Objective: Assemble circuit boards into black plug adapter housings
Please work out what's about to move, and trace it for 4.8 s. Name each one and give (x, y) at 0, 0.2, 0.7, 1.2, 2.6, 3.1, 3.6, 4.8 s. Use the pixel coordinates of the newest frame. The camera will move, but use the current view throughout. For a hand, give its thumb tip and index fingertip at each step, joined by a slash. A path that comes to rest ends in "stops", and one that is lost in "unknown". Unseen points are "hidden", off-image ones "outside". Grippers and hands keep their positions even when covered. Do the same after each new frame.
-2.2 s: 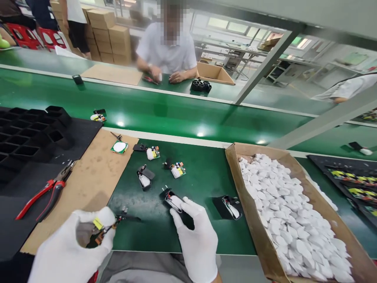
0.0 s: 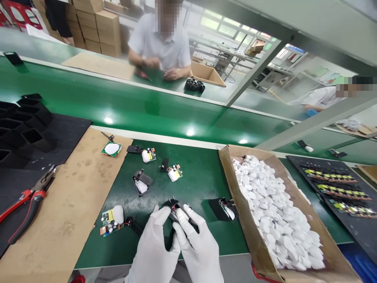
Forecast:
black plug adapter with board fitted: (174, 213) (174, 215) (184, 125) (130, 92) stops
circuit board with wired plug cap: (112, 220) (112, 220) (112, 220) (112, 220) hidden hidden hidden outside
black adapter housing: hidden hidden hidden hidden hidden hidden (186, 256) outside
right hand: (181, 226)/(177, 211) (181, 222)/(178, 208) (182, 141)/(187, 132) (159, 129)/(160, 127) unknown

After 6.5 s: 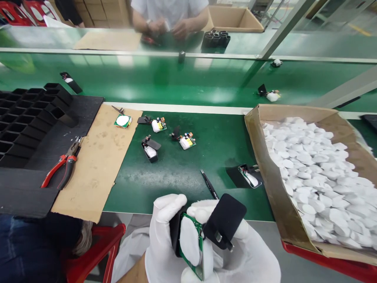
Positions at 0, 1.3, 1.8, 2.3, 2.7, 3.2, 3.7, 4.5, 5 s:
circuit board with wired plug cap: (194, 244) (183, 230) (183, 225) (183, 222) (184, 220) (183, 220) (183, 221) (180, 220) (178, 218)
black adapter housing: (178, 231) (173, 222) (173, 218) (172, 215) stops
left hand: (190, 228)/(183, 201) (180, 224)/(178, 197) (180, 214)/(178, 195) (178, 211)/(177, 193) (180, 210)/(177, 191) (185, 215)/(176, 192) (183, 215)/(175, 194) (183, 214)/(176, 194) (184, 210)/(177, 192)
right hand: (184, 280)/(187, 232) (164, 250)/(185, 242) (174, 240)/(182, 212) (175, 237)/(182, 216) (174, 235)/(178, 205) (175, 239)/(179, 206) (174, 241)/(179, 213) (175, 231)/(179, 210) (168, 230)/(179, 216)

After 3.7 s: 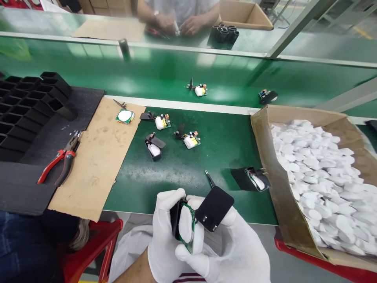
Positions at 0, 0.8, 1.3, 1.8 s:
left hand: (187, 218)/(180, 196) (188, 217)/(181, 196) (189, 212)/(182, 194) (191, 206)/(185, 190)
right hand: (180, 246)/(185, 216) (180, 235)/(186, 214) (173, 235)/(186, 221) (199, 188)/(202, 172)

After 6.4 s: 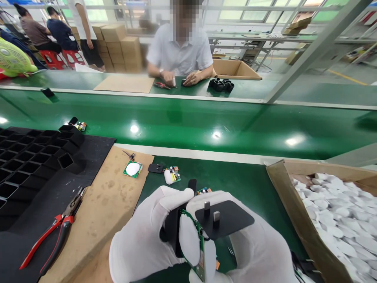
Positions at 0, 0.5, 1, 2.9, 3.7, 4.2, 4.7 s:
circuit board with wired plug cap: (194, 244) (194, 242) (193, 240) (184, 223) outside outside outside
black adapter housing: (172, 230) (172, 230) (173, 229) (174, 222) outside outside outside
left hand: (194, 236)/(193, 195) (193, 235)/(194, 194) (195, 236)/(195, 196) (199, 225)/(187, 213) outside/(180, 282) (202, 252)/(196, 229) (194, 282)/(181, 252)
right hand: (186, 258)/(197, 239) (185, 255)/(191, 225) (185, 254)/(191, 220) (185, 247)/(194, 220) outside outside outside

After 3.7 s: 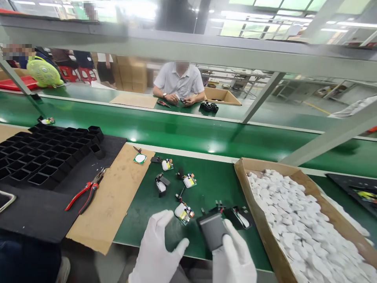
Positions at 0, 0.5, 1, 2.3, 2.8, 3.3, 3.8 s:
circuit board with wired plug cap: (213, 227) (248, 245) (222, 239) (187, 223) (183, 223) (169, 224) (168, 225)
black adapter housing: (213, 230) (250, 251) (223, 243) (187, 227) (183, 225) (165, 227) (162, 230)
left hand: (177, 233)/(171, 210) (186, 209)/(183, 194) (179, 218)/(172, 205) (143, 208)/(141, 204) (149, 221)/(147, 208) (171, 231)/(162, 211) (164, 227)/(160, 218)
right hand: (216, 234)/(220, 220) (253, 254)/(226, 232) (227, 248)/(221, 227) (195, 229)/(185, 216) (189, 229)/(188, 216) (173, 237)/(177, 227) (173, 238)/(175, 229)

